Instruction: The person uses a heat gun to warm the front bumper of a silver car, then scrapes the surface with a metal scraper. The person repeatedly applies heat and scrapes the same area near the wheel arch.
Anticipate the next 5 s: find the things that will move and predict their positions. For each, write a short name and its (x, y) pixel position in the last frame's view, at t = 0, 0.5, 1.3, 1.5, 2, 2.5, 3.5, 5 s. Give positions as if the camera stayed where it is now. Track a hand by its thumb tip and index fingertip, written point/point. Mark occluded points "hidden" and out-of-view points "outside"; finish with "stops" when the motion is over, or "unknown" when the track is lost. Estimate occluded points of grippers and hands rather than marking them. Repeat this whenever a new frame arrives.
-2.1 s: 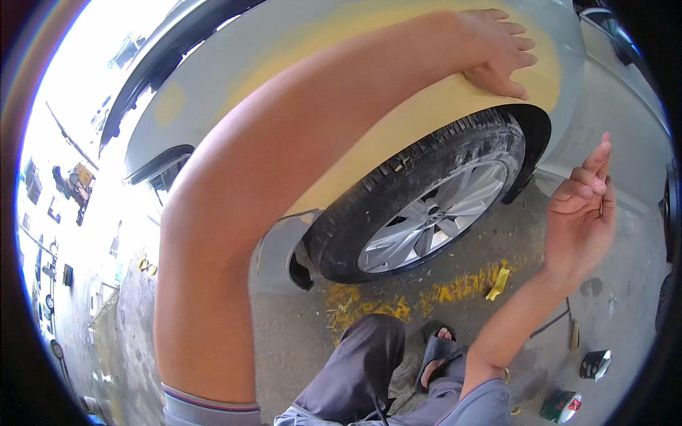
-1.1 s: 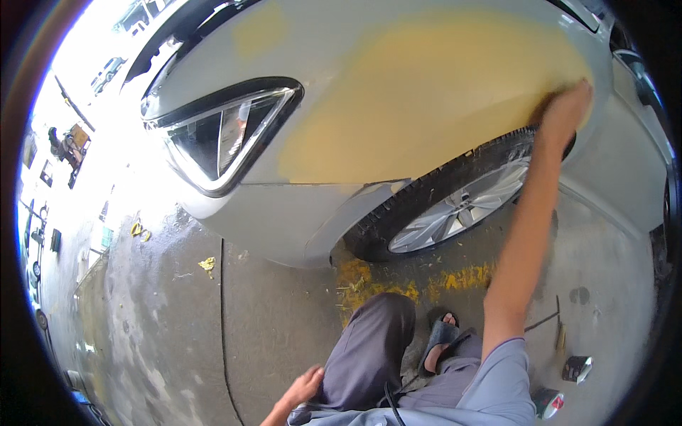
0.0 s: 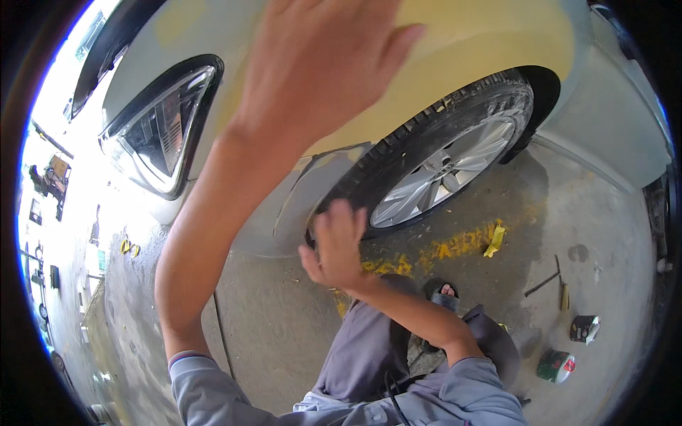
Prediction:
left hand: (383, 26)/outside (327, 198)/(339, 165) (251, 215)/(253, 212) (256, 215)/(259, 211) (264, 220)/(263, 211) (263, 215)/(263, 210) (260, 213)/(260, 211) (249, 216)/(248, 217)
right hand: (305, 251)/(323, 213) (466, 103)/(516, 77) (346, 175)/(433, 127) (486, 51)/(516, 40) (388, 91)/(447, 65) (302, 159)/(393, 116) (294, 209)/(338, 166) (349, 267)/(329, 254)

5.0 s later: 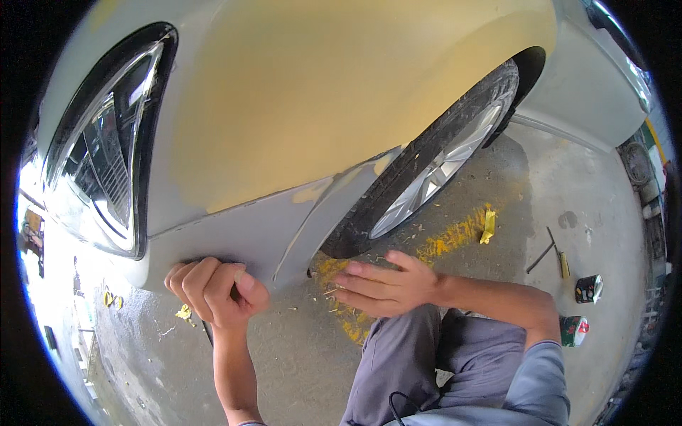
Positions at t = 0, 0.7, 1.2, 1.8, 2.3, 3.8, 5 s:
left hand: (234, 269)/(232, 269) (227, 292)/(226, 301) outside outside unknown
right hand: (362, 297)/(338, 289) (463, 255)/(452, 236) outside/(482, 412) unknown

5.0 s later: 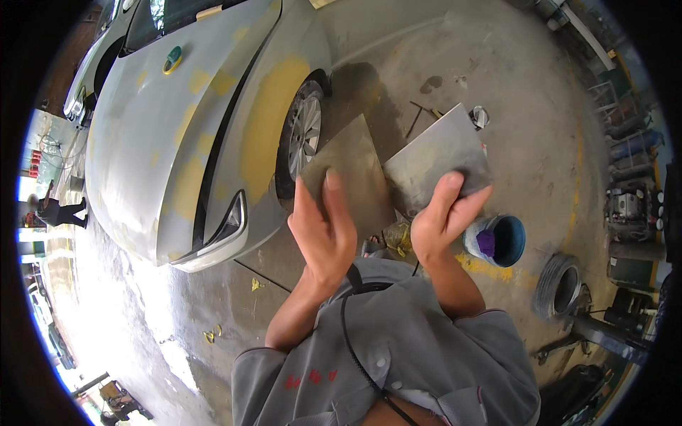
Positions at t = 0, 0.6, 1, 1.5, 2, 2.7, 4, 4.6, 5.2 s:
rectangular metal scraper: (354, 181) (366, 178) (381, 195) (366, 198) (353, 205) (359, 225) (353, 229) (341, 243) (332, 216)
rectangular metal scraper: (439, 162) (428, 206) (452, 168) (420, 202) (438, 191) (415, 194) (394, 201) (377, 199) (412, 194)
left hand: (332, 180)/(335, 173) (340, 168)/(345, 174) (364, 192)/(361, 190) (351, 191)/(348, 188) (326, 185)/(336, 179) (358, 217)/(374, 224) (361, 225)/(378, 233) (353, 237)/(366, 247) (308, 201)/(317, 218)
right hand: (452, 173)/(467, 153) (419, 224)/(431, 203) (459, 178)/(473, 163) (408, 223)/(426, 205) (454, 182)/(446, 177) (433, 188)/(424, 183) (407, 188)/(410, 177) (389, 192)/(392, 181) (417, 223)/(431, 199)

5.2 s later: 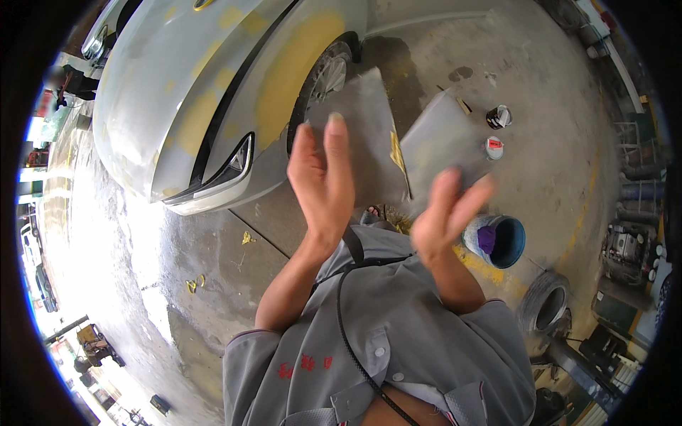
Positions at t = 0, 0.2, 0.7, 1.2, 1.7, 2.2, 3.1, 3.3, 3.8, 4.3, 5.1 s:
rectangular metal scraper: (362, 141) (327, 127) (329, 135) (336, 136) (348, 149) (354, 147) (363, 151) (397, 175) (396, 166) (395, 155) (416, 161)
rectangular metal scraper: (444, 147) (412, 185) (436, 168) (441, 153) (435, 152) (434, 145) (430, 179) (460, 176) (463, 145) (472, 157) (456, 148)
left hand: (335, 123)/(340, 147) (292, 108)/(301, 130) (285, 148)/(257, 150) (293, 157)/(265, 140) (322, 180)/(287, 158) (340, 177)/(306, 153) (334, 145)/(338, 146) (372, 145)/(380, 152) (398, 155)/(410, 173) (371, 134)/(375, 144) (401, 186)/(394, 153)
right hand: (445, 178)/(463, 158) (407, 203)/(419, 181) (451, 171)/(459, 157) (457, 158)/(465, 147) (450, 148)/(458, 135) (444, 145)/(457, 130) (412, 204)/(427, 187) (487, 148)/(471, 148) (473, 140)/(461, 138) (483, 172)/(495, 160) (465, 155)/(476, 136)

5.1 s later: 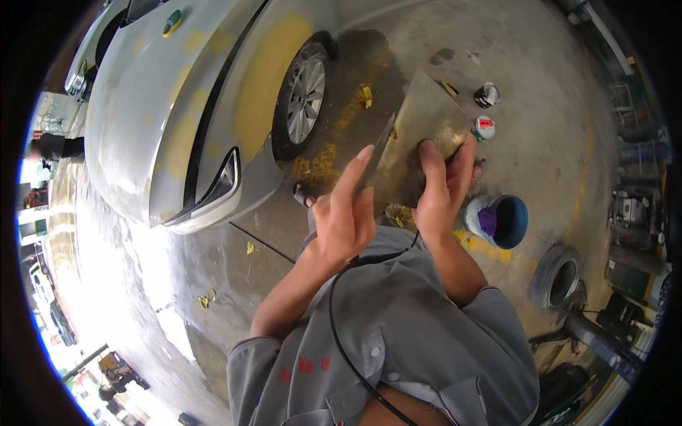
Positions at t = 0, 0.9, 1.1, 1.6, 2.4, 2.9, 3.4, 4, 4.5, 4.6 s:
rectangular metal scraper: (375, 160) (196, 342) (191, 370) (204, 413) (200, 403) (230, 425) outside (227, 397) (241, 296) (255, 269)
rectangular metal scraper: (420, 138) (189, 299) (164, 340) (209, 388) (189, 381) (211, 409) (232, 405) (251, 360) (286, 237) (304, 214)
left hand: (362, 188)/(350, 155) (191, 350)/(184, 339) (188, 377)/(189, 370) (205, 420)/(206, 414) (205, 407)/(200, 406) outside outside (224, 404)/(230, 402) (227, 286)/(236, 291) (244, 259)/(250, 265)
right hand: (429, 145)/(442, 122) (189, 304)/(181, 280) (167, 345)/(156, 330) (213, 388)/(205, 387) (189, 384)/(182, 374) (214, 409)/(206, 407) (236, 399)/(229, 403) (252, 358)/(247, 355) (283, 230)/(285, 224) (301, 209)/(303, 204)

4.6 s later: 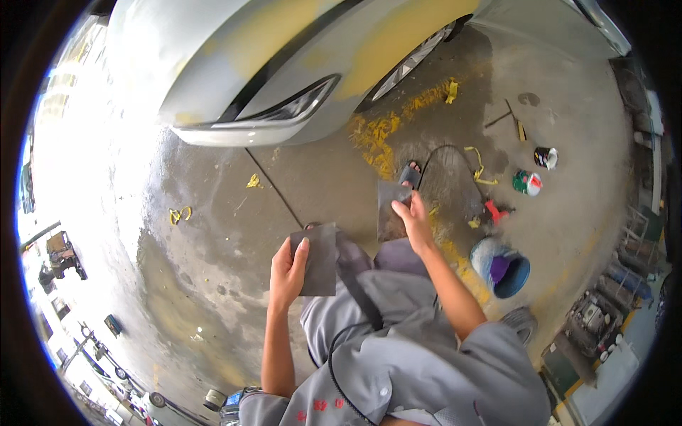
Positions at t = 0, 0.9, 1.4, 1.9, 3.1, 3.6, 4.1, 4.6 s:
rectangular metal scraper: (315, 261) (378, 135) (377, 132) stops
rectangular metal scraper: (394, 210) (396, 99) (381, 102) (377, 103) (367, 106) (373, 103) stops
left hand: (303, 242)/(306, 251) (378, 134)/(372, 130) (366, 129)/(367, 124) stops
right hand: (395, 203)/(397, 196) (401, 106)/(397, 102) (384, 106)/(381, 107) (380, 106)/(375, 107) (368, 111)/(365, 106) (376, 107)/(369, 103) (385, 105)/(376, 101) (382, 105)/(374, 100)

